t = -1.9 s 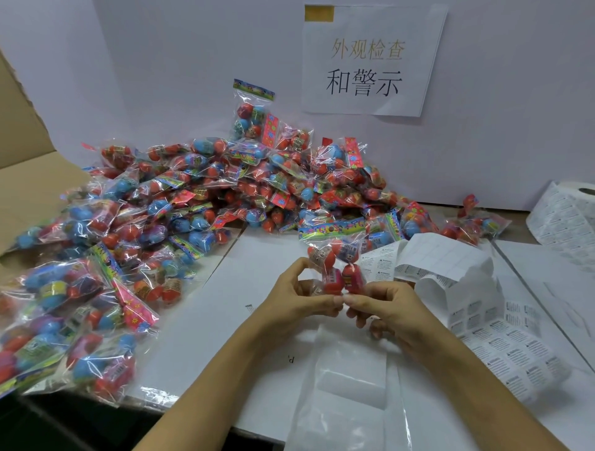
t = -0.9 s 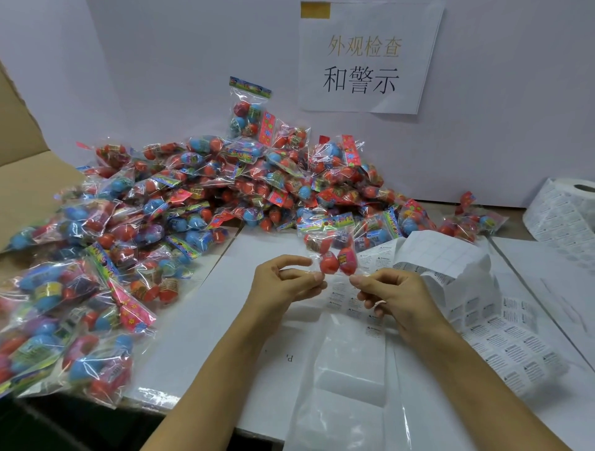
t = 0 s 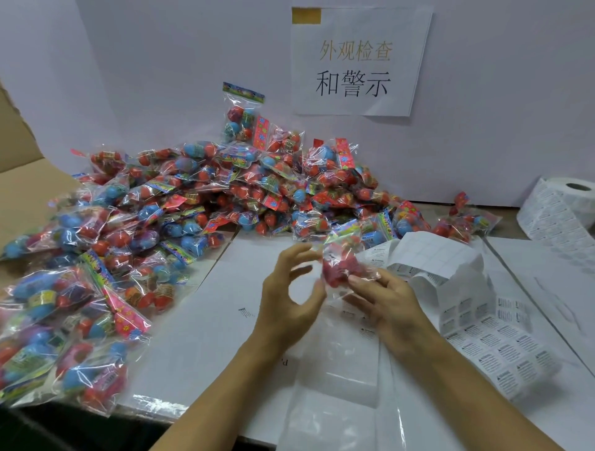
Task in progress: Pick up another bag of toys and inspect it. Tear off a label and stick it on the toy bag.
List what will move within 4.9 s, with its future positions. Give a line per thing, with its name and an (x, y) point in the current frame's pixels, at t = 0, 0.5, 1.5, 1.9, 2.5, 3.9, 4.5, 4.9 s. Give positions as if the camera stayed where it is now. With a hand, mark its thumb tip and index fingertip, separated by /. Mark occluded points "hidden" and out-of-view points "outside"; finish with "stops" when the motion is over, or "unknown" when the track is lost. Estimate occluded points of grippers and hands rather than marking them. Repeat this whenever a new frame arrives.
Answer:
bag of red toy eggs with blue-green header: (342, 259) (335, 252) (344, 255) (348, 248) (292, 263) (276, 276) stops
long white strip of labels: (372, 260) (372, 260) (372, 260) (372, 260) (372, 260) (354, 275) (333, 272) (336, 264)
left hand: (324, 279)/(317, 250) (325, 276)/(327, 272) (317, 284)/(321, 272) (316, 279)/(319, 270) (293, 258)/(284, 254) (338, 313)/(335, 296) (329, 294)/(324, 276) (315, 286)/(323, 273)
right hand: (348, 280)/(344, 266) (342, 279)/(336, 271) (355, 287)/(339, 290) (364, 282)/(347, 279) (373, 299)/(347, 281) (374, 299)/(356, 289) (337, 308)/(339, 296) (339, 303)/(342, 286)

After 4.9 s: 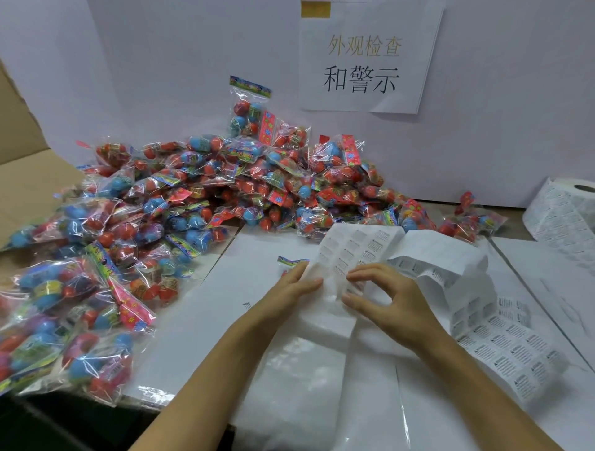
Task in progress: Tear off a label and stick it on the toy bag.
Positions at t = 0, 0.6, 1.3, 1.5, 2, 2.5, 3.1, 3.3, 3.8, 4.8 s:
bag of red toy eggs with blue-green header: (287, 266) (287, 266) (287, 266) (287, 266) (287, 266) (287, 266) (287, 266) (287, 266) (293, 272) (342, 267)
long white strip of labels: (344, 260) (345, 263) (351, 266) (347, 264) (353, 265) (365, 263) stops
small white warning label: hidden hidden (341, 300) (367, 281) (369, 273) (356, 281) (345, 285) (340, 278) (346, 278) (407, 234)
left hand: (320, 282)/(328, 270) (337, 300)/(339, 276) (333, 304)/(332, 267) (336, 302)/(323, 253) (359, 308)/(352, 267) (346, 292)/(342, 283) (341, 276)/(343, 301) (334, 271)/(337, 293) (311, 275)/(298, 258) (345, 282)/(313, 240)
right hand: (345, 300)/(347, 282) (341, 299)/(344, 295) (345, 299)/(345, 303) (367, 279)/(367, 286) (375, 264)/(376, 265) (357, 277)/(359, 280) (336, 295)/(342, 274) (340, 287)/(344, 285) (345, 285)/(349, 290) (345, 285)/(394, 235)

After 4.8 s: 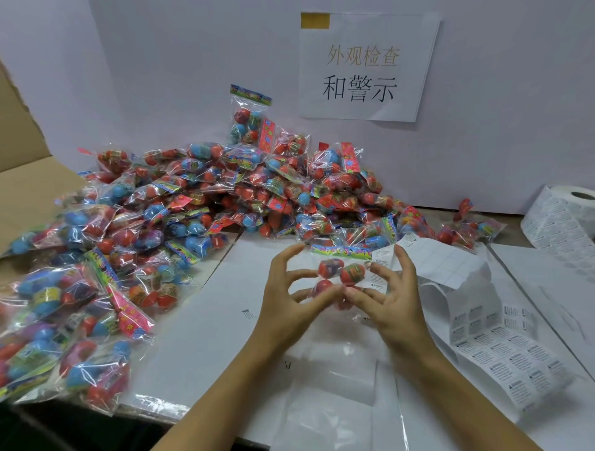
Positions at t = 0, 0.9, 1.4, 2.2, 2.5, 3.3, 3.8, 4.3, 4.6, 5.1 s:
bag of red toy eggs with blue-green header: (339, 275) (335, 305) (345, 290) (325, 269) stops
small white warning label: (405, 242) (389, 247) (406, 243) (340, 294) stops
left hand: (344, 289)/(312, 247) (329, 287)/(333, 290) (352, 322)/(347, 290) (325, 287)/(329, 267) (338, 297)/(331, 264) (341, 299)/(331, 266) (332, 286)/(330, 268) (333, 287)/(328, 264) (333, 294)/(328, 268) (334, 298)/(330, 265)
right hand: (344, 292)/(392, 242) (346, 288)/(376, 250) (364, 274)/(395, 245) (345, 303)/(350, 309) (346, 303)/(350, 309) (346, 289)/(359, 299) (343, 288)/(346, 295) (347, 288)/(344, 287) (342, 293)/(343, 290) (345, 287)/(343, 291)

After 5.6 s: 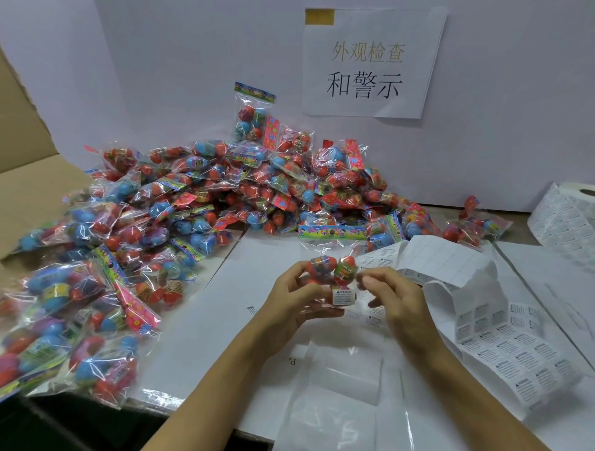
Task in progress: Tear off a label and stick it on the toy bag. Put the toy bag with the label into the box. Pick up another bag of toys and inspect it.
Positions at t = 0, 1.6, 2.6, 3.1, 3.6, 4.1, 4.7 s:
bag of red and blue toy eggs with red header: (197, 224) (197, 224) (197, 224) (199, 222) (327, 234) (326, 266) (334, 294)
left hand: (329, 288)/(333, 265) (362, 323)/(370, 312) (302, 270)/(299, 273) (232, 245)/(226, 245) (310, 227)/(305, 206) (314, 244)/(292, 213) (338, 276)/(334, 288)
right hand: (362, 279)/(353, 277) outside (315, 278)/(311, 289) (314, 279)/(310, 292) (347, 269)/(338, 272) (335, 246)/(326, 262) (341, 276)/(339, 288)

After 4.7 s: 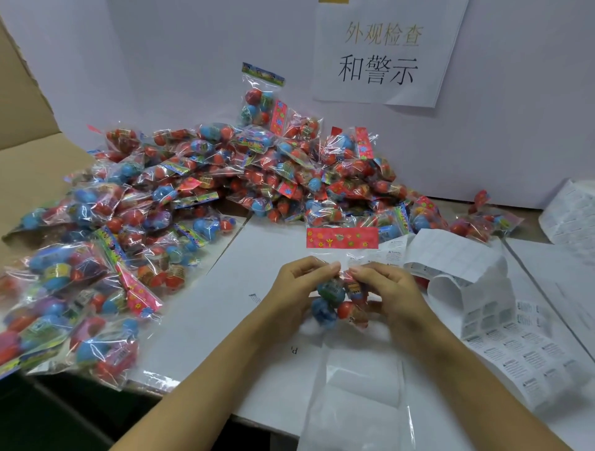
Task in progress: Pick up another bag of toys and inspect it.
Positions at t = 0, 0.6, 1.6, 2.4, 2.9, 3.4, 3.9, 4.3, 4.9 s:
bag of red and blue toy eggs with red header: (340, 284) (341, 287) (357, 274) (345, 251) (339, 245) (346, 242) (360, 247) (352, 249) (353, 251)
left hand: (344, 267)/(339, 279) (342, 268)/(341, 279) (354, 278)/(353, 274) (342, 288)/(346, 267) (336, 285)/(337, 261) (344, 282)/(338, 249) (341, 275)/(330, 253) (346, 285)/(339, 263) (338, 293)/(335, 270)
right hand: (346, 266)/(343, 279) (349, 270)/(341, 283) (376, 249)/(355, 263) (354, 296)/(344, 277) (367, 294)/(352, 272) (343, 282)/(347, 253) (355, 276)/(347, 263) (342, 282)/(346, 267) (358, 298)/(349, 280)

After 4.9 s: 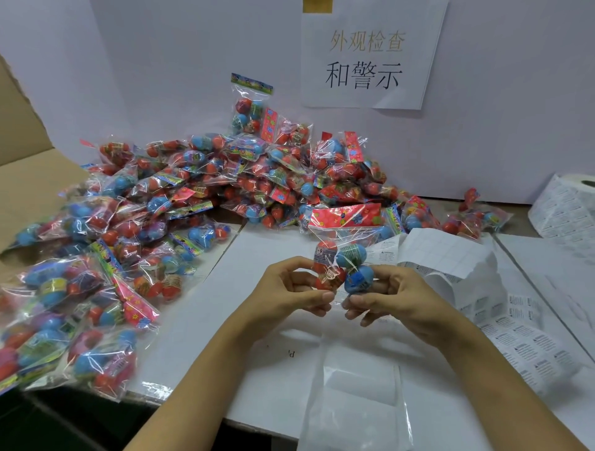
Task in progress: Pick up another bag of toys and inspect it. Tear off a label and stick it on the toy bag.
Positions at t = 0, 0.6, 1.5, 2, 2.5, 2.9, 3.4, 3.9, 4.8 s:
bag of red and blue toy eggs with red header: (343, 253) (345, 259) (293, 245) (260, 254) stops
long white strip of labels: (381, 257) (381, 257) (381, 257) (381, 257) (366, 283) (358, 276) (365, 267) (365, 267) (360, 282)
small white warning label: hidden hidden hidden hidden hidden hidden hidden (343, 297) (379, 266)
left hand: (333, 295)/(328, 273) (333, 304)/(336, 273) (298, 270)/(291, 256) (284, 265)/(253, 239) (340, 323)/(334, 299) (337, 299)/(337, 283) (339, 299)/(344, 295) (336, 301)/(342, 298) (337, 296)/(339, 271)
right hand: (352, 299)/(343, 282) (371, 308)/(346, 291) (380, 282)/(368, 272) (388, 275)/(377, 267) (380, 280)/(370, 270) (351, 284)/(352, 271) (337, 297)/(337, 283) (343, 294)/(343, 289) (378, 265)/(375, 267)

